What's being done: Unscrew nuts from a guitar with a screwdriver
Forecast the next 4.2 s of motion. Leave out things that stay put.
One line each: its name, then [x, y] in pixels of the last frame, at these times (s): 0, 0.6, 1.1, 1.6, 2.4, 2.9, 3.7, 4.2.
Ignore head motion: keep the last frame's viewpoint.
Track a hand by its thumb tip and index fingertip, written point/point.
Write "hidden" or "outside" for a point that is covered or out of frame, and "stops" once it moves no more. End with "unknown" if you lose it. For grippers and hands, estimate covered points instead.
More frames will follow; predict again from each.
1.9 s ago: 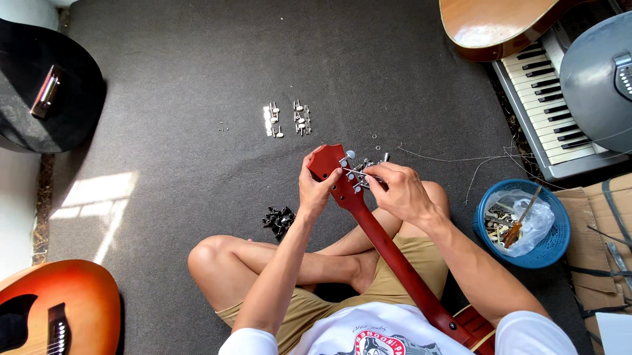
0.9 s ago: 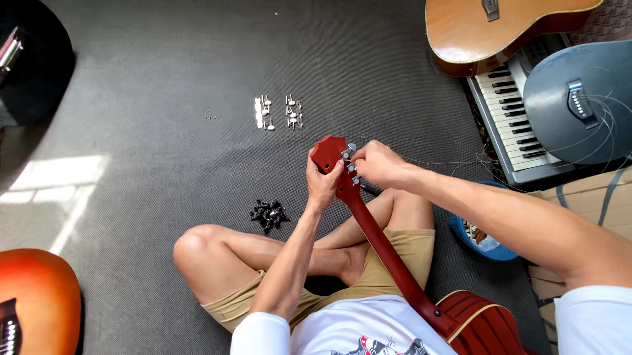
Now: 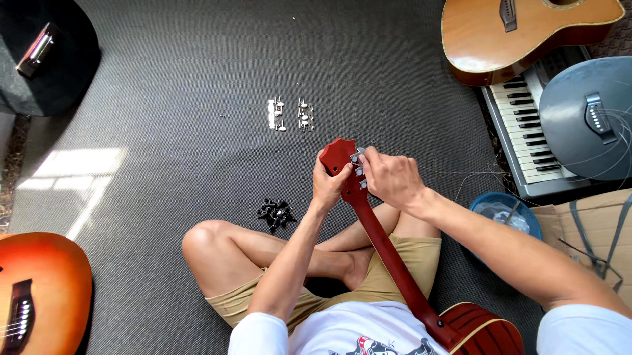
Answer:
left hand: [351, 164]/[339, 151] [353, 164]/[340, 150] [352, 166]/[339, 155] [352, 167]/[338, 156] [353, 166]/[339, 154] [352, 167]/[349, 163] stops
right hand: [364, 159]/[368, 161] [367, 163]/[366, 162] [372, 172]/[364, 165] [375, 169]/[368, 167] [370, 173]/[363, 161] [373, 168]/[368, 156] stops

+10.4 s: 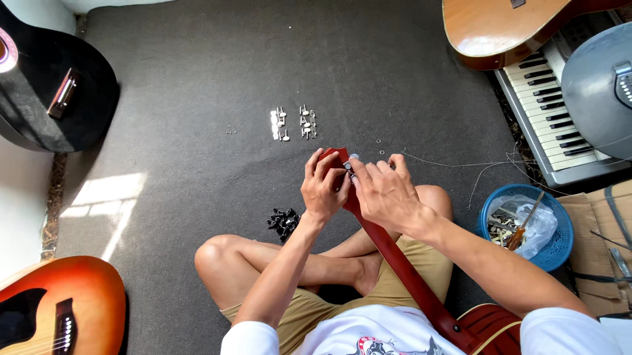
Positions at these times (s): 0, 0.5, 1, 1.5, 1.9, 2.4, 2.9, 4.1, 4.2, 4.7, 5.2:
small red-handled screwdriver: hidden hidden hidden hidden hidden hidden hidden hidden hidden [408, 158] [363, 145]
right hand: [356, 180]/[349, 158] [360, 179]/[351, 152] [364, 177]/[354, 149] [361, 177]/[354, 147] [363, 178]/[350, 151] [362, 177]/[355, 150] [356, 180]/[350, 152] [361, 181]/[352, 163] [364, 181]/[351, 163] [392, 164]/[393, 154] [350, 155]/[355, 165]

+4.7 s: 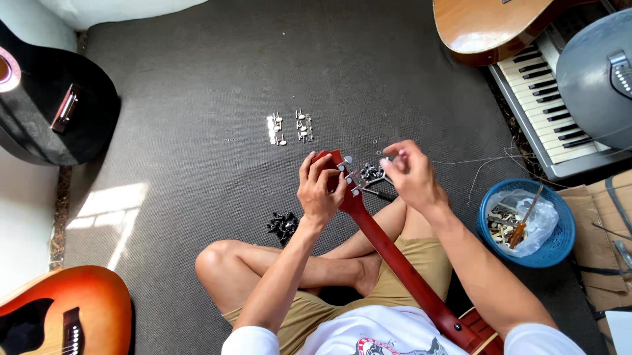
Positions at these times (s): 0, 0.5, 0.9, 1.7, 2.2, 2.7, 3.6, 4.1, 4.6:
small red-handled screwdriver: [401, 158] [357, 146] [360, 143] [397, 197] [390, 234] [423, 172] [397, 148] [377, 188] [374, 190]
chrome tuning peg: [345, 164] [343, 165] [343, 165] [354, 204] [360, 238] [394, 175] hidden hidden hidden
left hand: [340, 172]/[336, 174] [341, 173]/[338, 174] [343, 173]/[339, 175] [350, 215]/[345, 209] [351, 246]/[348, 238] [355, 222]/[356, 219] [315, 208]/[314, 201] [348, 188]/[339, 185] [348, 188]/[340, 188]
right hand: [385, 164]/[386, 155] [345, 157]/[351, 166] [348, 157]/[349, 166] [368, 199]/[362, 206] [370, 237]/[371, 245] [400, 180]/[410, 187] [395, 155]/[391, 158] [383, 192]/[373, 186] [377, 194]/[368, 189]

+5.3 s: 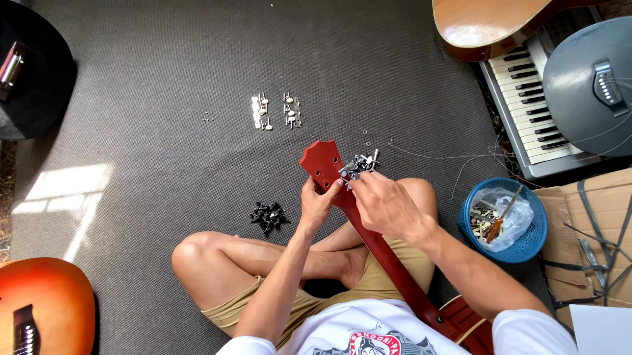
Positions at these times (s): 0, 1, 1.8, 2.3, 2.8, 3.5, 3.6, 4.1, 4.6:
left hand: [340, 181]/[331, 180] [335, 187]/[306, 171] [342, 179]/[339, 182] stops
right hand: [358, 191]/[352, 190] [358, 190]/[352, 180] [355, 186]/[349, 177] [362, 187]/[358, 173] [355, 189]/[348, 172] [354, 190]/[357, 184] [357, 189]/[355, 183] [358, 188]/[357, 170] [363, 184]/[353, 163]

